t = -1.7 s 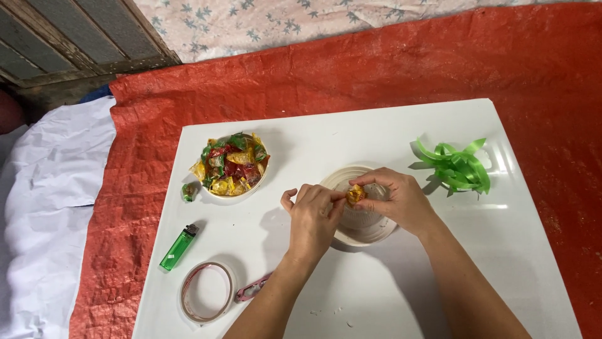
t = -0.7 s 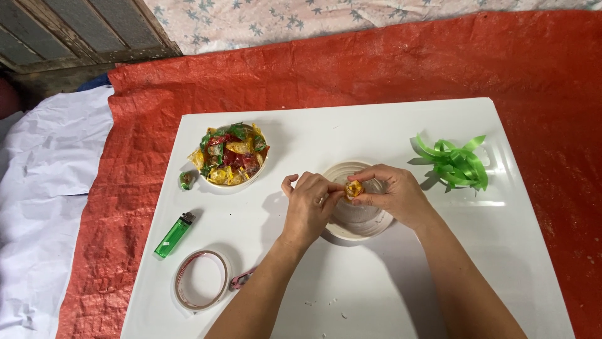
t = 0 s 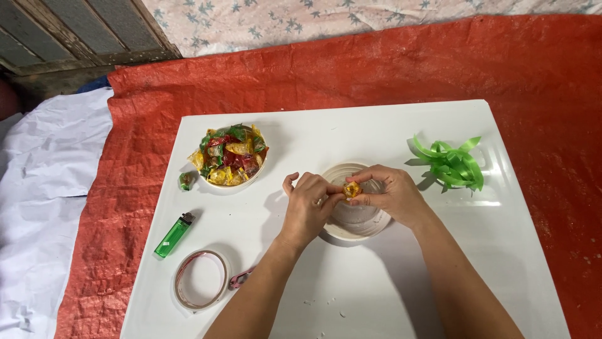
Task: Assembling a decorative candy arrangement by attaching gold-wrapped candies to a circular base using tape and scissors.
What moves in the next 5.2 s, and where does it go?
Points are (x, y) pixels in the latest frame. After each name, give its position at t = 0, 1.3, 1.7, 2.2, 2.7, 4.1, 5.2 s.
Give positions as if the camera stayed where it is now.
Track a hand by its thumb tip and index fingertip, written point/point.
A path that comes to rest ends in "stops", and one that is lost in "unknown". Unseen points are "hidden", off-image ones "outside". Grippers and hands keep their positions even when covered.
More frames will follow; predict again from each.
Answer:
left hand: (344, 193)/(341, 190) (339, 194)/(339, 193) (343, 194)/(340, 193) (339, 196)/(339, 194) (340, 203)/(345, 201) (338, 212)/(346, 204) (338, 210)/(347, 201)

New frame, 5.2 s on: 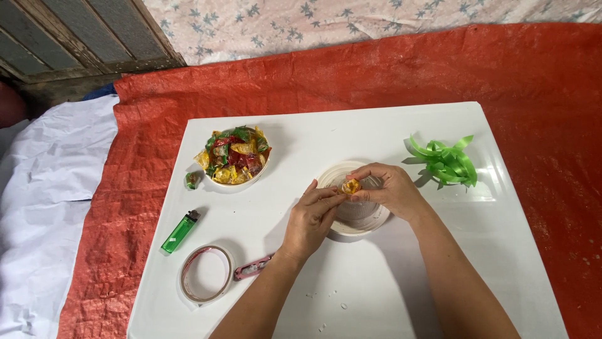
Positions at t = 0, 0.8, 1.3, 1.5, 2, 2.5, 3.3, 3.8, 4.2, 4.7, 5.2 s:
white tape backing strip: hidden hidden hidden hidden hidden hidden hidden hidden (372, 193) (343, 159) (317, 185)
left hand: (338, 205)/(346, 196) (340, 206)/(346, 200) (343, 200)/(343, 196) (344, 199)/(343, 194) (342, 198)/(343, 197) (341, 211)/(333, 188) (350, 220)/(340, 179) (342, 221)/(337, 177) (363, 218)/(342, 180) (362, 220)/(341, 180) (360, 217)/(337, 187)
right hand: (349, 202)/(351, 183) (349, 202)/(350, 181) (350, 201)/(351, 181) (350, 201)/(350, 181) (351, 200)/(350, 180) (352, 198)/(351, 179) (340, 201)/(370, 187) (347, 202)/(359, 210) (380, 197)/(383, 195) (341, 149)/(343, 154) (319, 180)/(319, 187)

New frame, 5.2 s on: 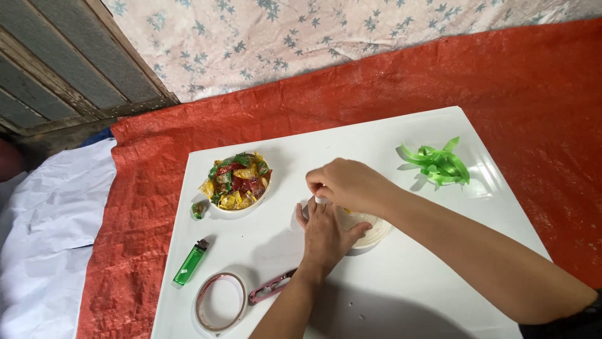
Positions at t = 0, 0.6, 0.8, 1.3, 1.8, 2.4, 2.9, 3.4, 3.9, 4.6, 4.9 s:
white tape backing strip: (320, 199) (397, 227) (385, 196) hidden hidden hidden hidden hidden (327, 248) (260, 301) outside
left hand: (365, 226)/(339, 200) (367, 226)/(341, 190) (370, 226)/(341, 190) (338, 209)/(337, 200) (342, 210)/(339, 199) (342, 209)/(341, 204) (339, 212)/(338, 208) (326, 202)/(325, 199) (330, 249)/(337, 249) (263, 297)/(258, 300) outside
right hand: (321, 193)/(323, 200) (411, 230)/(401, 228) (388, 203)/(385, 201) (362, 218)/(364, 186) (363, 220)/(363, 194) (361, 220)/(363, 195) (360, 220)/(363, 192) (380, 204)/(383, 162) (346, 250)/(341, 192) unknown

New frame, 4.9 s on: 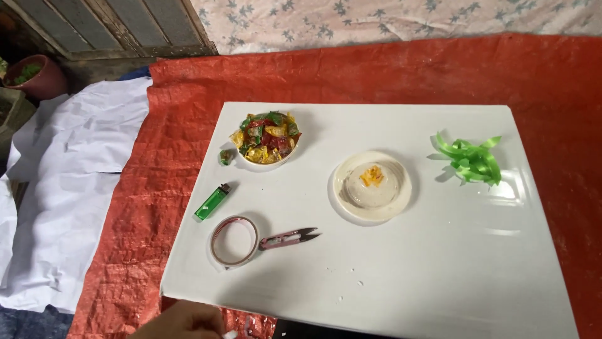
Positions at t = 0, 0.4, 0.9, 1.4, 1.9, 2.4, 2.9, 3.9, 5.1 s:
green-wrapped candy: hidden hidden hidden hidden (239, 124) (358, 157) (376, 185) (375, 178) (368, 176)
left hand: (216, 338)/outside (211, 304)/(220, 302) (235, 154)/(238, 144) (229, 130)/(241, 117) (241, 132)/(241, 117) (357, 165)/(353, 143) (371, 190)/(366, 166) (377, 186)/(367, 181) (358, 179)/(364, 173)

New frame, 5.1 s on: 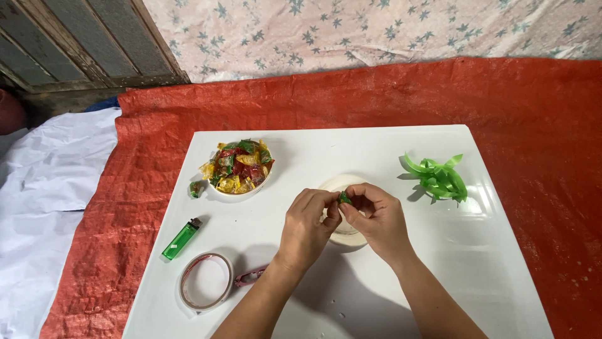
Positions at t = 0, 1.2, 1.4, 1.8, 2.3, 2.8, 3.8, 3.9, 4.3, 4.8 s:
roll of double-sided tape: (206, 281) (206, 280) (195, 266) (322, 192) (333, 185) (314, 195) (343, 189) (348, 189) (372, 173) (371, 173)
pink thread snips: (251, 276) (251, 276) (251, 276) (251, 276) (251, 276) (251, 276) (251, 276) (280, 273) (340, 239) (399, 204)
green-wrapped candy: (343, 198) (366, 193) (352, 193) (374, 198) (374, 215) hidden hidden hidden hidden hidden
left hand: (333, 201)/(338, 196) (225, 309)/(216, 288) (204, 287)/(205, 279) (282, 198)/(292, 188) (296, 206)/(315, 179) (303, 216)/(320, 213) (278, 283)/(277, 242) (263, 292)/(271, 255) (297, 245)/(319, 222) (361, 234)/(358, 253)
right hand: (341, 206)/(343, 200) (369, 185)/(370, 197) (357, 195)/(349, 182) (378, 192)/(360, 177) (362, 193)/(355, 190) (364, 198)/(351, 172) (363, 212)/(362, 211) (370, 214)/(369, 213) (395, 205)/(386, 198) (396, 206)/(388, 204)

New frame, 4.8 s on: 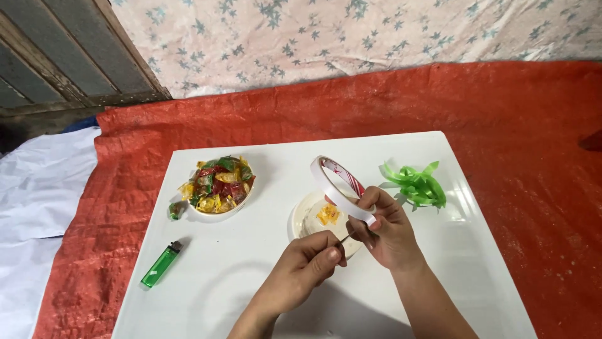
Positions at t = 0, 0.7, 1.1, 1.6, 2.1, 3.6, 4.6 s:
roll of double-sided tape: (343, 189) (324, 198) (326, 196) (325, 197) (325, 196) (230, 306) (239, 303)
pink thread snips: (341, 241) (335, 243) (334, 241) (336, 240) (335, 239) (210, 287) (192, 301)
green-wrapped candy: hidden hidden hidden hidden hidden (368, 238) (353, 235)
left hand: (339, 250)/(339, 268) (331, 245)/(333, 265) (332, 244)/(330, 266) (334, 244)/(335, 264) (335, 243)/(331, 265) (217, 293)/(213, 270) (350, 258)/(356, 256)
right hand: (371, 220)/(365, 216) (356, 228)/(352, 222) (357, 230)/(350, 220) (357, 231)/(351, 222) (353, 230)/(351, 222) (378, 226)/(330, 203) (347, 258)/(319, 213)

